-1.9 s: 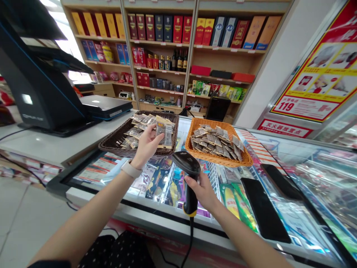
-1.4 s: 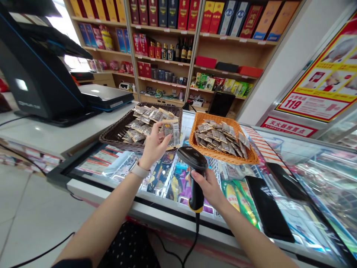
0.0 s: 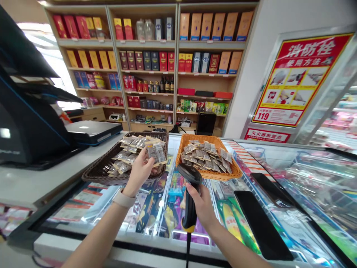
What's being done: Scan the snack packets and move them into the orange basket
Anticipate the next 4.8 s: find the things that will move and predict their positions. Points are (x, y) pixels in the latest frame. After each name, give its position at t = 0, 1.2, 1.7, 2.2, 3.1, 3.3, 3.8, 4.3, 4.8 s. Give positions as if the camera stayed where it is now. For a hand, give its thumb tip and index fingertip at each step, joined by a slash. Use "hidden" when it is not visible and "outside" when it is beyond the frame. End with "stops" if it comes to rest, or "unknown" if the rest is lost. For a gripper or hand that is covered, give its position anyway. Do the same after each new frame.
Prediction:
black and yellow barcode scanner: (191, 186) (196, 185) (182, 202) (182, 201) (184, 198) (184, 198) (195, 185) (207, 178) (202, 181)
clear snack packet with gold edges: hidden hidden hidden (132, 145) (154, 158) (154, 159) (158, 150) (202, 143) hidden
left hand: (156, 158)/(152, 146) (147, 150)/(145, 150) (137, 163)/(130, 153) (139, 153)/(130, 138) (161, 162)/(153, 155) (160, 162)/(154, 154) (164, 149)/(158, 148) (204, 146)/(198, 141) (169, 147)/(168, 146)
right hand: (185, 184)/(184, 194) (196, 182)/(188, 191) (176, 203)/(173, 211) (176, 202)/(176, 212) (178, 198)/(177, 207) (178, 199)/(178, 208) (192, 185)/(189, 194) (206, 174)/(201, 181) (201, 178)/(196, 185)

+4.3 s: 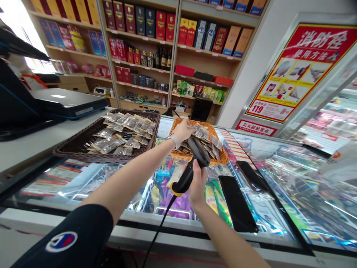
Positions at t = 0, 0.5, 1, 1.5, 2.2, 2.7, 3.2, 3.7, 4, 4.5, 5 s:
black and yellow barcode scanner: (195, 162) (190, 165) (167, 182) (166, 185) (168, 182) (167, 183) (166, 184) (165, 184) (182, 167) (200, 159) (195, 162)
clear snack packet with gold edges: hidden hidden hidden (135, 145) (136, 143) (134, 149) (135, 150) (135, 149) (152, 137) (202, 130) hidden
left hand: (195, 131)/(190, 126) (159, 129)/(157, 128) (138, 144)/(134, 140) (137, 145)/(134, 135) (131, 148)/(134, 136) (129, 155)/(126, 141) (130, 155)/(127, 142) (130, 156)/(127, 142) (147, 141)/(145, 131) (203, 130)/(199, 125) (171, 134)/(170, 127)
right hand: (195, 159)/(188, 165) (188, 163)/(183, 168) (162, 184)/(160, 187) (160, 187)/(158, 189) (162, 184)/(161, 190) (160, 188)/(161, 194) (160, 187)/(163, 198) (157, 188)/(158, 195) (181, 163)/(177, 172) (201, 156)/(195, 160) (195, 157)/(190, 163)

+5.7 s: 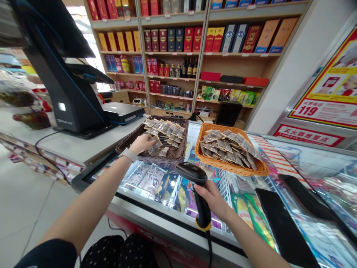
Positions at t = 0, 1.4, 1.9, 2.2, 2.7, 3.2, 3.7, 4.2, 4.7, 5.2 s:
black and yellow barcode scanner: (198, 185) (203, 179) (224, 170) (225, 169) (217, 173) (199, 185) (200, 186) (196, 188) stops
clear snack packet with gold edges: (156, 146) (173, 146) (224, 138) (226, 141) (227, 150) stops
clear snack packet with gold edges: hidden hidden hidden hidden hidden (160, 149) (166, 144) (169, 150) stops
left hand: (156, 141)/(152, 142) (173, 145)/(168, 143) (222, 137)/(221, 134) (222, 148)/(219, 138) (165, 145)/(156, 146) (164, 149)/(159, 141) (164, 143)/(165, 141) (167, 150)/(168, 148) stops
right hand: (192, 184)/(192, 193) (199, 179)/(196, 185) (222, 168)/(216, 175) (224, 165)/(217, 173) (215, 171)/(206, 175) (194, 186)/(195, 193) (194, 188)/(198, 195) (189, 192)/(194, 199) stops

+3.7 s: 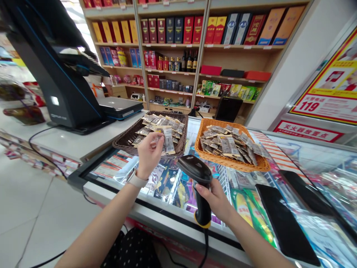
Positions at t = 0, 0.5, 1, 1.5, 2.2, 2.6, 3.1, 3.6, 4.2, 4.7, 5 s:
black and yellow barcode scanner: (200, 182) (196, 185) (196, 184) (197, 185) (214, 171) (226, 164) (227, 166) (203, 174) (203, 174) (201, 179) (201, 179)
clear snack packet with gold edges: (165, 140) (168, 146) (168, 147) (168, 147) (176, 132) (232, 121) (234, 131) (234, 131) hidden hidden hidden
left hand: (163, 138)/(164, 137) (166, 146)/(167, 144) (166, 147)/(167, 144) (165, 147)/(166, 144) (170, 130)/(171, 127) (226, 122)/(230, 117) (216, 129)/(217, 126) (152, 138)/(143, 136) (172, 132)/(165, 132) (173, 141)/(165, 144) (173, 141)/(166, 145)
right hand: (194, 185)/(198, 191) (188, 189)/(194, 196) (189, 189)/(193, 194) (190, 189)/(195, 196) (209, 172)/(205, 177) (224, 162)/(217, 170) (226, 163)/(219, 169) (200, 171)/(196, 179) (199, 172)/(196, 182) (195, 181)/(194, 187) (194, 181)/(196, 189)

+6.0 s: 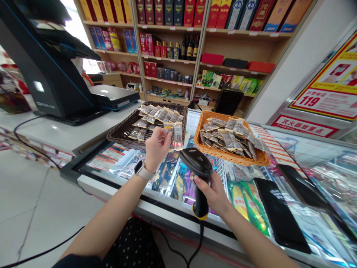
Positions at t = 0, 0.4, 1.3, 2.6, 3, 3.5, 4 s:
black and yellow barcode scanner: (200, 174) (200, 176) (211, 166) (201, 173) (197, 175) (197, 176) (212, 165)
clear snack packet with gold edges: (175, 136) (174, 136) (219, 131) (215, 131) (215, 131) (215, 131) hidden
clear snack packet with gold edges: hidden hidden hidden (167, 132) (172, 137) (171, 139) (194, 114)
left hand: (171, 134)/(165, 138) (171, 134)/(166, 138) (213, 135)/(215, 133) (162, 129)/(156, 131) (165, 140)/(161, 141) (165, 141)/(161, 141) (190, 110)/(188, 112)
right hand: (192, 177)/(196, 185) (191, 178)/(194, 185) (206, 166)/(201, 170) (194, 174)/(195, 180) (190, 178)/(192, 184) (190, 179)/(192, 185) (207, 165)/(201, 167)

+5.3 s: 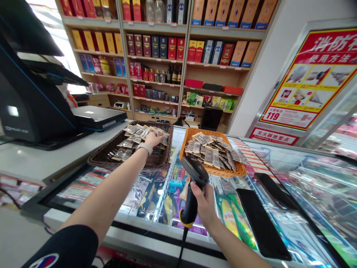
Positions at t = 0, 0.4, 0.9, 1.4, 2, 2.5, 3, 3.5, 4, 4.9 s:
black and yellow barcode scanner: (195, 181) (193, 182) (183, 198) (181, 199) (181, 199) (181, 199) (201, 181) (203, 180) (197, 183) (184, 197)
clear snack packet with gold edges: (160, 136) (158, 134) (147, 153) (145, 161) (144, 163) (144, 163) (172, 150) (195, 149) (192, 151) (192, 151)
clear snack packet with gold edges: hidden hidden hidden hidden hidden hidden hidden hidden (135, 131) (146, 144)
left hand: (164, 138)/(160, 140) (159, 134)/(157, 136) (147, 157)/(145, 161) (143, 159)/(137, 173) (145, 159)/(138, 173) (145, 159)/(138, 173) (173, 145)/(168, 155) (193, 149)/(188, 150) (143, 145)/(140, 143) (140, 141)/(141, 136)
right hand: (189, 182)/(184, 183) (187, 184)/(183, 186) (175, 205)/(183, 211) (173, 209)/(178, 212) (172, 209)/(178, 214) (172, 207)/(180, 214) (198, 180)/(195, 189) (201, 177)/(196, 187) (194, 183)/(189, 190) (178, 203)/(181, 208)

